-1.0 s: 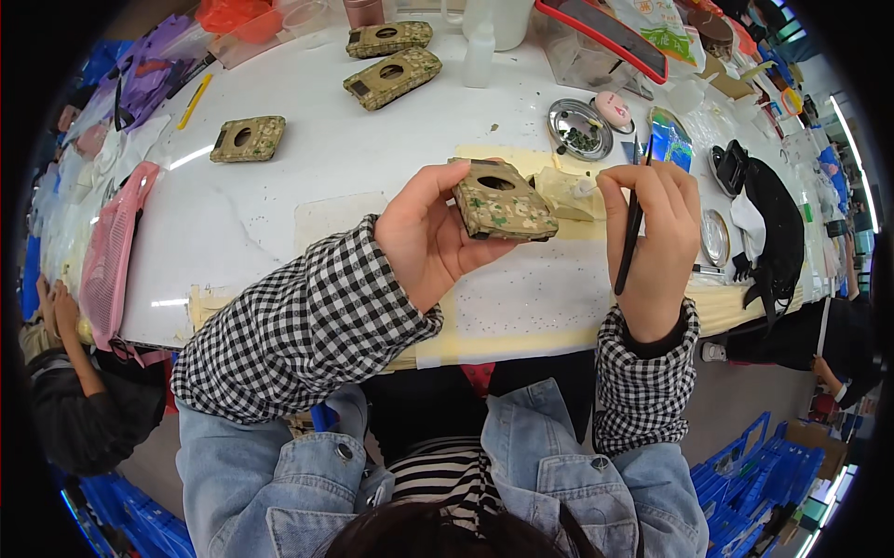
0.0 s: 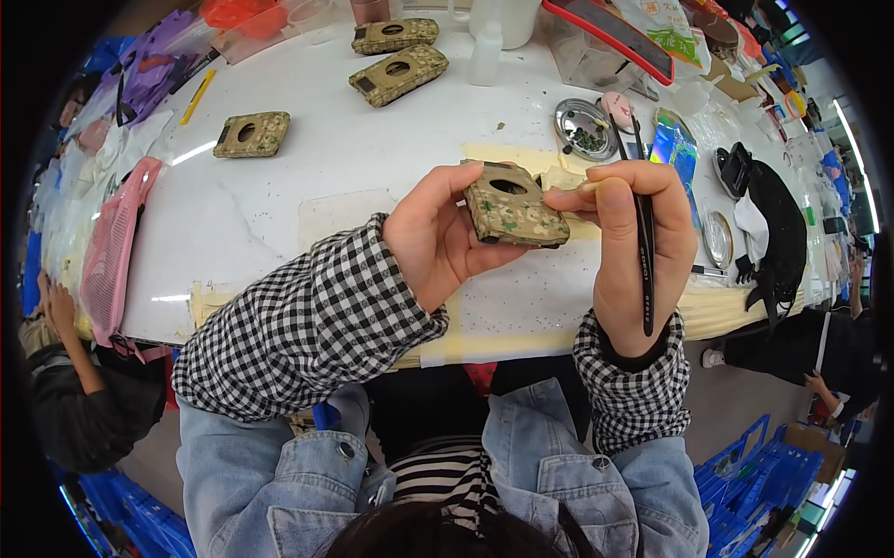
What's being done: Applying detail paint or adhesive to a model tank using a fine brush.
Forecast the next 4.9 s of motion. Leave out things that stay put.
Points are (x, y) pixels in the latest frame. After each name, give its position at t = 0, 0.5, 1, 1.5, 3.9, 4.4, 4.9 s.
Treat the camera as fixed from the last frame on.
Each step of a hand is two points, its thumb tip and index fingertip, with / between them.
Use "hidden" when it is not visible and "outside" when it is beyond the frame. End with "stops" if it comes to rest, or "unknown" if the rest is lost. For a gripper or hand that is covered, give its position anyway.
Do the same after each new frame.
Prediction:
black tweezers: (644, 230) (649, 230) (638, 223) (678, 297) (667, 308) stops
thin wooden applicator stick: (574, 188) (577, 190) (600, 184) (599, 193) stops
right hand: (606, 183)/(597, 179) (621, 182)/(607, 174) (618, 184)/(628, 172) (654, 286)/(644, 276) (644, 302)/(633, 308) stops

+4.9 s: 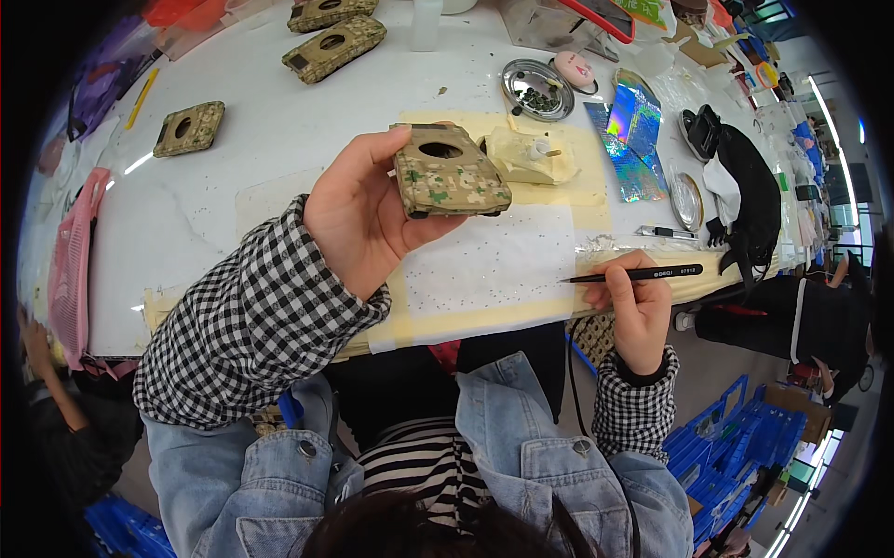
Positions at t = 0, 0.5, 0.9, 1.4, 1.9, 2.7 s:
black tweezers: (636, 273) (635, 273) (639, 273) (681, 256) (628, 210) (619, 207)
right hand: (611, 268)/(600, 275) (610, 269)/(598, 275) (617, 266)/(606, 276) (673, 240)/(647, 238) (573, 195)/(556, 177) (560, 193)/(542, 174)

